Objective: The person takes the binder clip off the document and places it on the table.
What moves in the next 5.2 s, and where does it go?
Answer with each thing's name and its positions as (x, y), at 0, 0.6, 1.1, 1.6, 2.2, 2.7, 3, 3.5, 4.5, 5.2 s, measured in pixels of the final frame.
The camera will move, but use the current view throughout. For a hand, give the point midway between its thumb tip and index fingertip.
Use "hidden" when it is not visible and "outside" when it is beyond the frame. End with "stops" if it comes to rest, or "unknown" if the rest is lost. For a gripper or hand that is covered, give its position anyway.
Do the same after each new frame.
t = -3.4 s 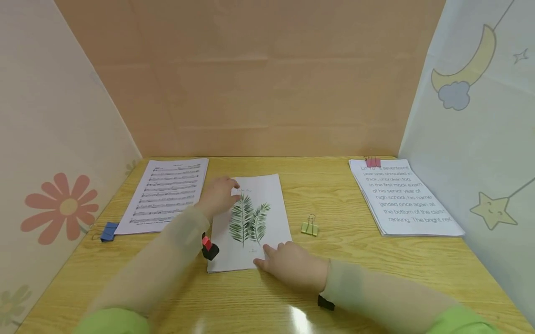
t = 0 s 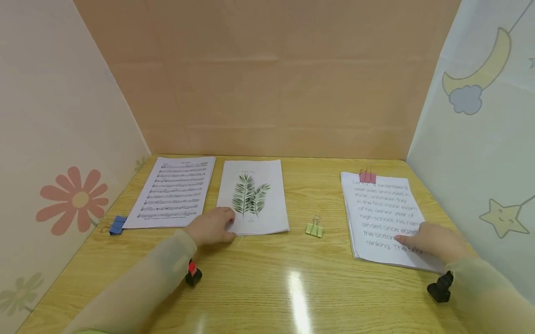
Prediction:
white document with large printed text: (387, 217) (369, 225) (350, 229) (347, 234) (347, 234) (346, 234) (346, 234) (359, 237) (359, 252) (314, 250)
pink binder clip: (367, 176) (351, 181) (334, 186) (332, 188) (332, 188) (332, 188) (333, 188) (351, 185) (341, 187) (295, 185)
left hand: (236, 233) (233, 231) (233, 230) (233, 230) (234, 229) (267, 233) (277, 233) (293, 225) (306, 189) (283, 173)
right hand: (417, 242) (394, 242) (376, 249) (378, 221) (370, 192) (367, 194) (372, 192) (393, 186) (394, 186) (341, 182)

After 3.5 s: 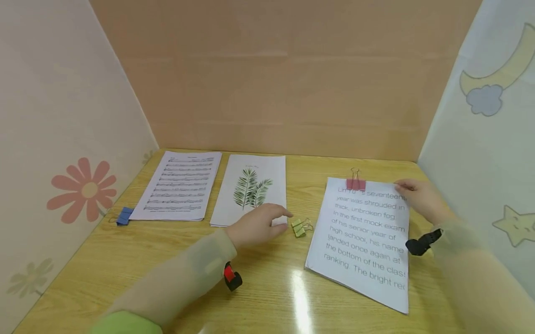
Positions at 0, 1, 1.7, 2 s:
white document with large printed text: (363, 238) (360, 252) (313, 247) (299, 247)
pink binder clip: (356, 184) (344, 185) (297, 182) (284, 183)
left hand: (295, 223) (308, 186) (286, 170) (281, 163)
right hand: (401, 186) (401, 186) (345, 181) (332, 181)

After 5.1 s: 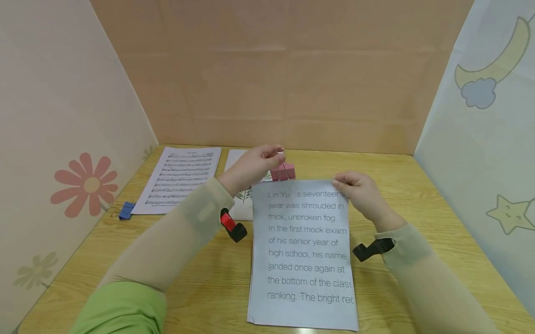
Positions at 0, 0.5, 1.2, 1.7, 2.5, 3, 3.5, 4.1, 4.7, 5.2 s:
white document with large printed text: (302, 250) (324, 254) (368, 253) (386, 251) (394, 251) (393, 252) (394, 252) (387, 238) (383, 229) (383, 227)
pink binder clip: (283, 172) (275, 172) (305, 202) (323, 214) (337, 219) (331, 216) stops
left hand: (288, 153) (281, 156) (310, 190) (330, 203) (343, 208) (342, 207) (366, 262) (352, 277) (352, 266) (353, 265)
right hand: (337, 182) (361, 187) (406, 193) (424, 194) (432, 199) (429, 201) (428, 200) (424, 190) stops

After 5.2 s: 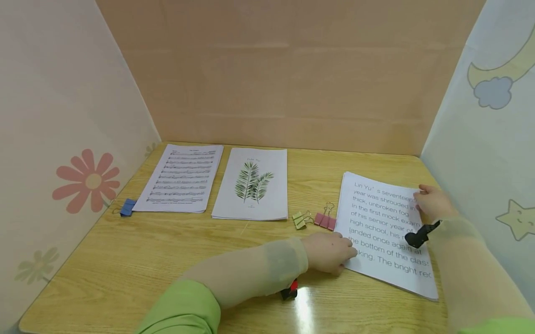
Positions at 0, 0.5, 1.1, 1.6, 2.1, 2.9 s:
white document with large printed text: (385, 230) (385, 229) (384, 229) (379, 223) (378, 210) (373, 192)
left hand: (352, 268) (353, 267) (353, 268) (355, 266) (354, 254) (351, 240)

